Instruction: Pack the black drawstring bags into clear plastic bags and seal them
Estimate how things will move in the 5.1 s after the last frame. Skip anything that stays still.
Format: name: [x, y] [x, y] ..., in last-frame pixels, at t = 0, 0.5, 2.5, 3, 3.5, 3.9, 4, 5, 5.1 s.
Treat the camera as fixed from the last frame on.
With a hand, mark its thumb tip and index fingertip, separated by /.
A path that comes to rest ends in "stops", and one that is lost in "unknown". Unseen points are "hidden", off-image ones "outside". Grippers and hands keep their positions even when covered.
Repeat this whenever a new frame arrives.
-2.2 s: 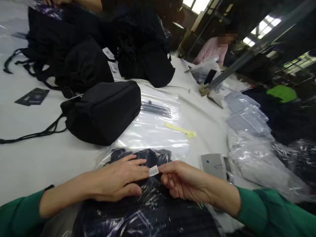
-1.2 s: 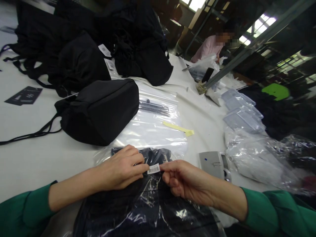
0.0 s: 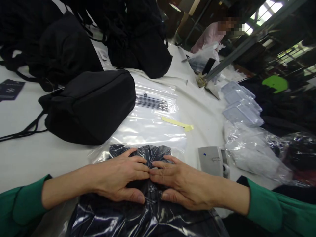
black drawstring bag: [91, 107] [91, 107] [91, 107] [98, 109] [98, 218] outside outside outside outside
right hand: [164, 189]/[148, 175] [174, 181]/[159, 171] unknown

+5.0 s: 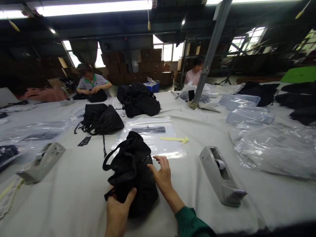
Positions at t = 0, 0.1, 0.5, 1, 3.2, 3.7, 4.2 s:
black drawstring bag: [134, 174] [135, 175] [132, 178] [133, 177] [139, 198] [141, 197] [145, 198]
left hand: [134, 188]/[126, 182] [130, 196]/[125, 186] [117, 193]/[114, 181] [106, 201]/[108, 203] [155, 179]/[152, 174] [151, 179]/[150, 170] [107, 212]/[112, 183]
right hand: [150, 165]/[151, 160] [150, 166]/[149, 163] [147, 171]/[146, 161] [149, 164]/[148, 157] unknown

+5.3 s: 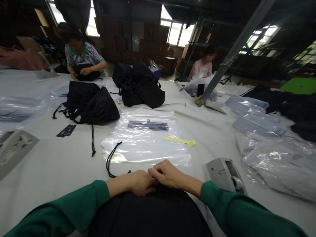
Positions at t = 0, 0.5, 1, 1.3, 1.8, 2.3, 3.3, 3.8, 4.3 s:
black drawstring bag: [150, 212] [147, 176] stops
yellow sticker backing strip: [180, 141] [180, 141] [187, 138] [191, 140] stops
left hand: [154, 191]/[156, 188] [140, 156]/[141, 147] [138, 149]/[138, 152] [138, 142]/[136, 145] [139, 139]/[134, 143] [146, 144]/[145, 137] [132, 136]/[137, 134] [108, 136]/[108, 132] [119, 151]/[116, 149]
right hand: [152, 172]/[158, 181] [162, 151]/[161, 153] [190, 142]/[191, 140] [155, 155]/[156, 148] [151, 151]/[151, 148] [152, 145]/[156, 147] [154, 145]/[156, 144] [181, 141]/[181, 144] [187, 139]/[190, 142]

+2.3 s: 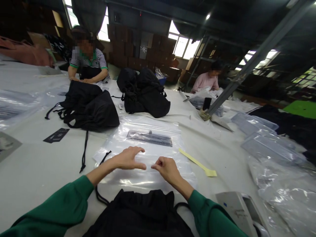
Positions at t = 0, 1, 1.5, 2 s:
clear plastic bag: [147, 153] [148, 154] [146, 157] [151, 159]
left hand: [146, 164]/[145, 154] [130, 151]/[136, 148] [102, 148]/[103, 144] [112, 170]/[109, 167]
right hand: [153, 164]/[157, 167] [155, 165]/[157, 163] [187, 163]/[187, 165] [196, 163]/[200, 168]

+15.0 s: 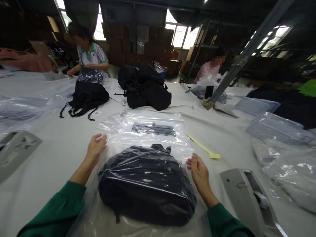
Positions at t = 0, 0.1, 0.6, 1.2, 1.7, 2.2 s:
clear plastic bag: [147, 181] [144, 207] [143, 209] [143, 204] [143, 187] [148, 183]
left hand: [107, 136]/[104, 136] [94, 149]/[92, 142] outside/[118, 232] [111, 233]/[129, 219] outside/[107, 217] [101, 177]/[99, 184]

